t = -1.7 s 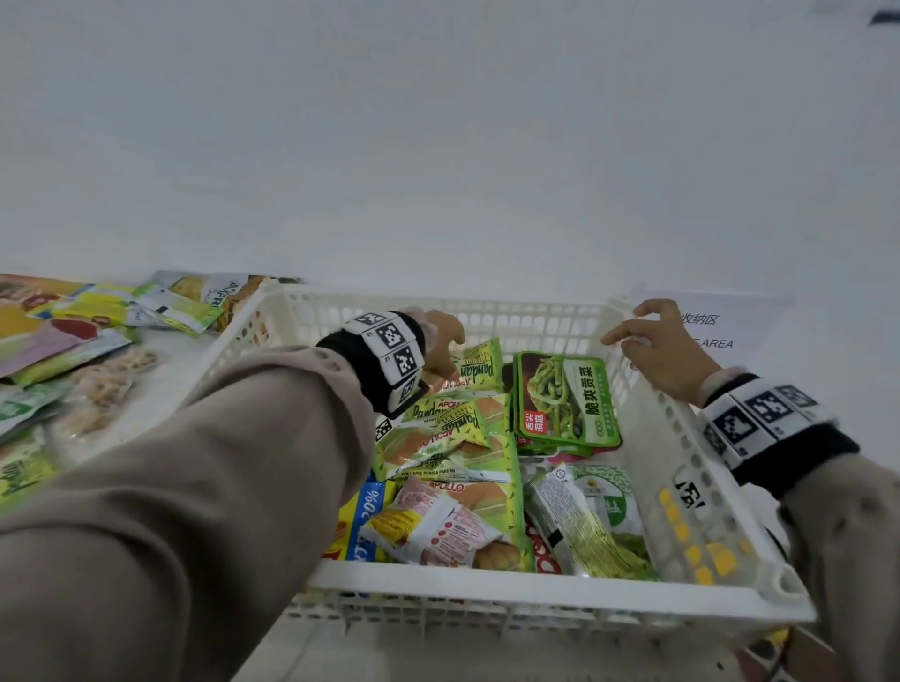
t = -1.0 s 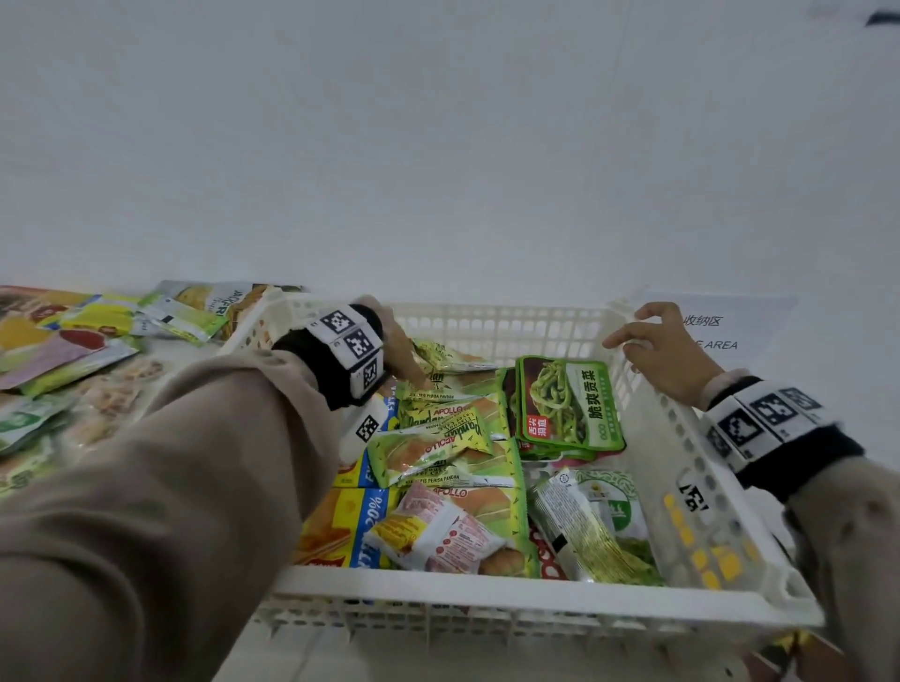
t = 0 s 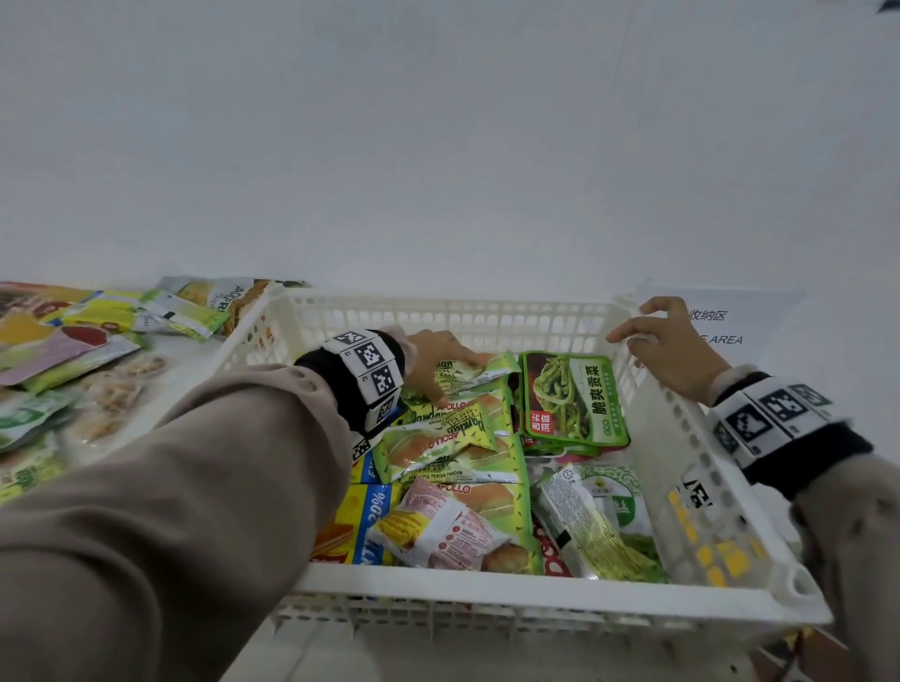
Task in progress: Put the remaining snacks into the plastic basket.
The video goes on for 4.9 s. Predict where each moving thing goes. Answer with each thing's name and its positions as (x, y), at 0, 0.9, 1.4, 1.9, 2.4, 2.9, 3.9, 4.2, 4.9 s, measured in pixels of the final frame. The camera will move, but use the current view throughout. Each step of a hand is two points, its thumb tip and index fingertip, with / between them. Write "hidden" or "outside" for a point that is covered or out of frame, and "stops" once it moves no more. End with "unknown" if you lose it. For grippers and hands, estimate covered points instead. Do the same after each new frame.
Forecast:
green Pandan cake packet: (436, 440) (436, 440) (437, 432) (449, 394) (465, 415) (476, 420) (492, 429) stops
clear green snack packet: (591, 529) (591, 529) (591, 529) (591, 529) (591, 529) (591, 529) (597, 407) (442, 345) (410, 436)
left hand: (447, 405)/(481, 357) (450, 400)/(483, 357) (451, 437)/(462, 402) (464, 388)/(467, 358) (449, 399)/(420, 362) (447, 424)/(506, 399) (573, 402)/(570, 401) (451, 351)/(474, 280) (411, 432)/(431, 415)

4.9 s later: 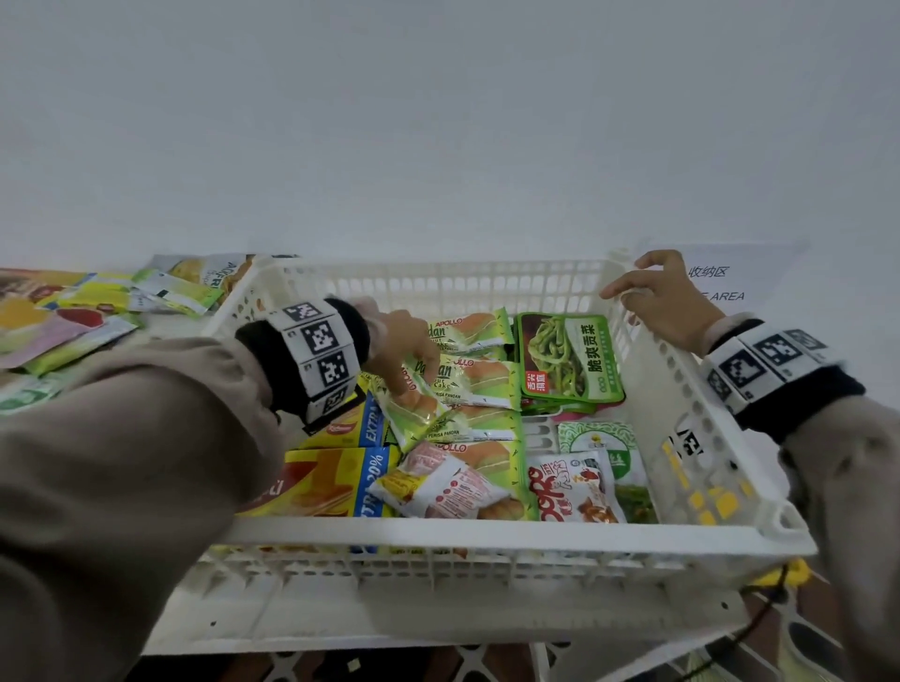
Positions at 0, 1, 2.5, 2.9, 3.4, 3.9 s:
red and white Popo packet: (439, 487) (439, 487) (569, 418) (578, 408) (570, 440) hidden
left hand: (408, 397)/(428, 380) (452, 424)/(492, 400) (594, 384)/(600, 371) (600, 378)/(587, 378) (594, 454)/(621, 439) (588, 481)/(595, 467)

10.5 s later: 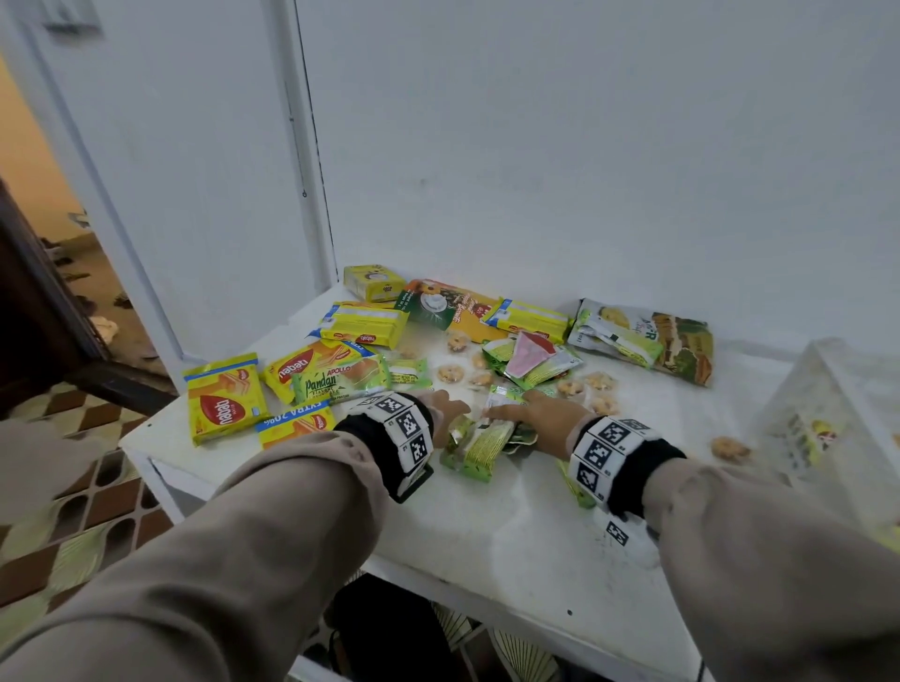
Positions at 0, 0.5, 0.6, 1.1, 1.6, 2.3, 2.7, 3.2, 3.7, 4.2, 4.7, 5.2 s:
bunch of green and pink snack packets: (475, 443) (482, 441) (481, 442) (479, 454) (465, 432) (512, 325) (889, 267) outside outside outside outside outside
bunch of green and silver snack packets: (523, 433) (528, 430) (527, 432) (524, 428) (520, 423) (683, 357) outside outside outside outside stops
left hand: (437, 435)/(464, 406) (451, 435)/(502, 391) (452, 434)/(505, 399) (467, 445)/(498, 419) (451, 407)/(466, 402) (511, 293)/(531, 281) outside outside outside outside outside outside
right hand: (523, 439)/(480, 408) (526, 443)/(509, 400) (528, 447)/(511, 401) (544, 429)/(517, 398) (545, 414)/(514, 400) (690, 329)/(647, 310) outside outside outside outside outside outside

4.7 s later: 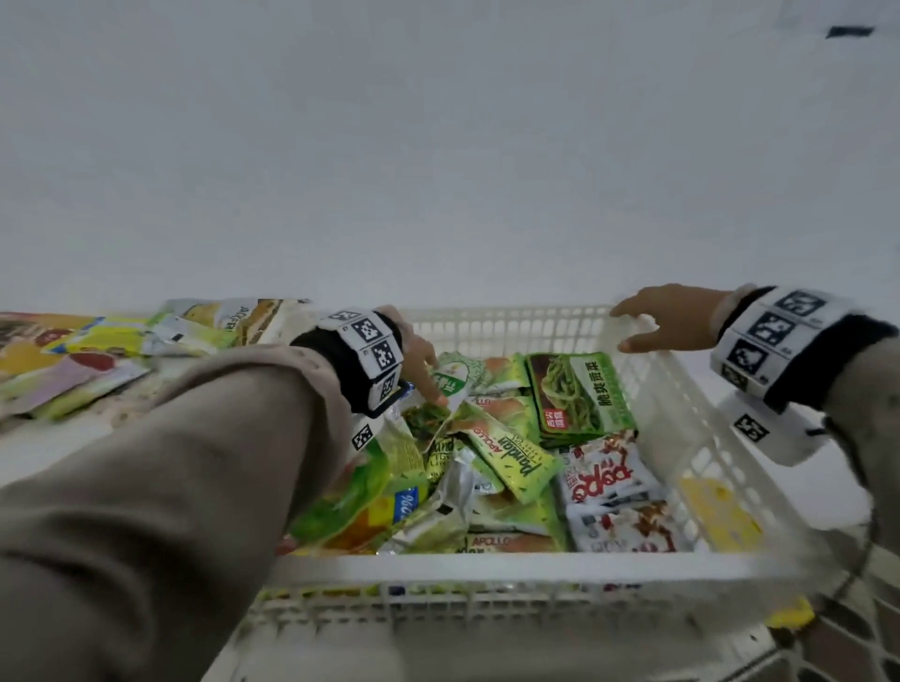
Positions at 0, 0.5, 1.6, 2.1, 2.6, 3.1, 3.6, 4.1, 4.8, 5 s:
green and white seaweed packet: (450, 382) (443, 380) hidden (613, 488) (652, 496) stops
green and white seaweed packet: hidden hidden hidden hidden (569, 432) (565, 481) (572, 470) (606, 471) (592, 498) (598, 495)
right hand: (613, 343)/(608, 308) (619, 346)/(610, 305) (636, 331)/(619, 303) stops

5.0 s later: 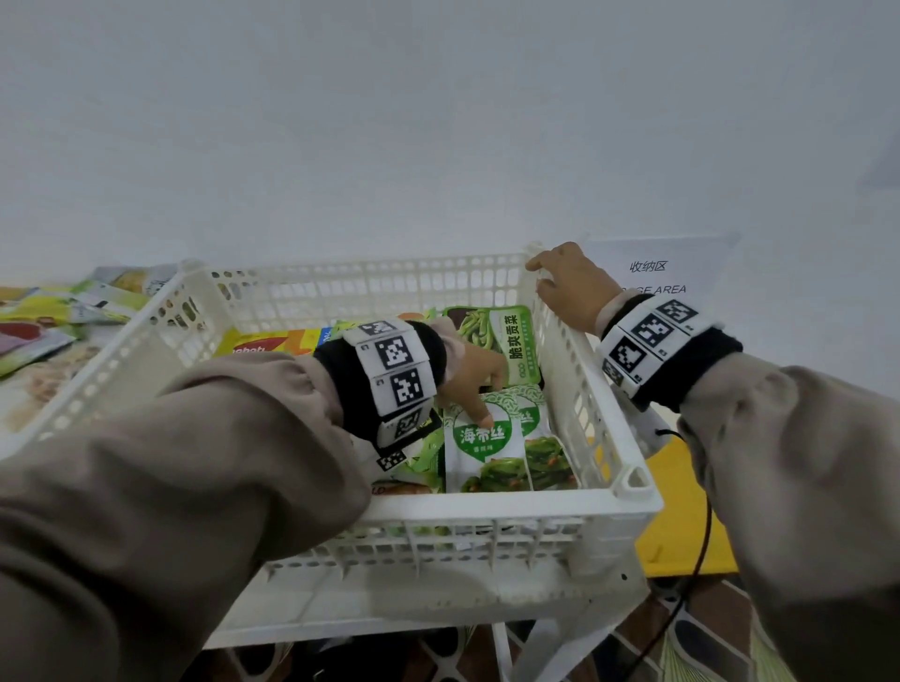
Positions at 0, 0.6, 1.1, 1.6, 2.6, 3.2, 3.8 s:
green Pandan cake packet: hidden (401, 425) (361, 305) (360, 292) (386, 326) (408, 330) (403, 328)
left hand: (494, 418)/(498, 379) (390, 414)/(404, 397) (355, 304)/(360, 284) (348, 284)/(345, 244) (352, 325)/(359, 290) (372, 327)/(382, 328) (357, 439)/(389, 413)
right hand: (542, 277)/(529, 264) (543, 276)/(528, 266) (538, 282)/(527, 260) (462, 243)/(466, 211) (427, 282)/(430, 247) (427, 287)/(429, 246) (427, 290)/(430, 247)

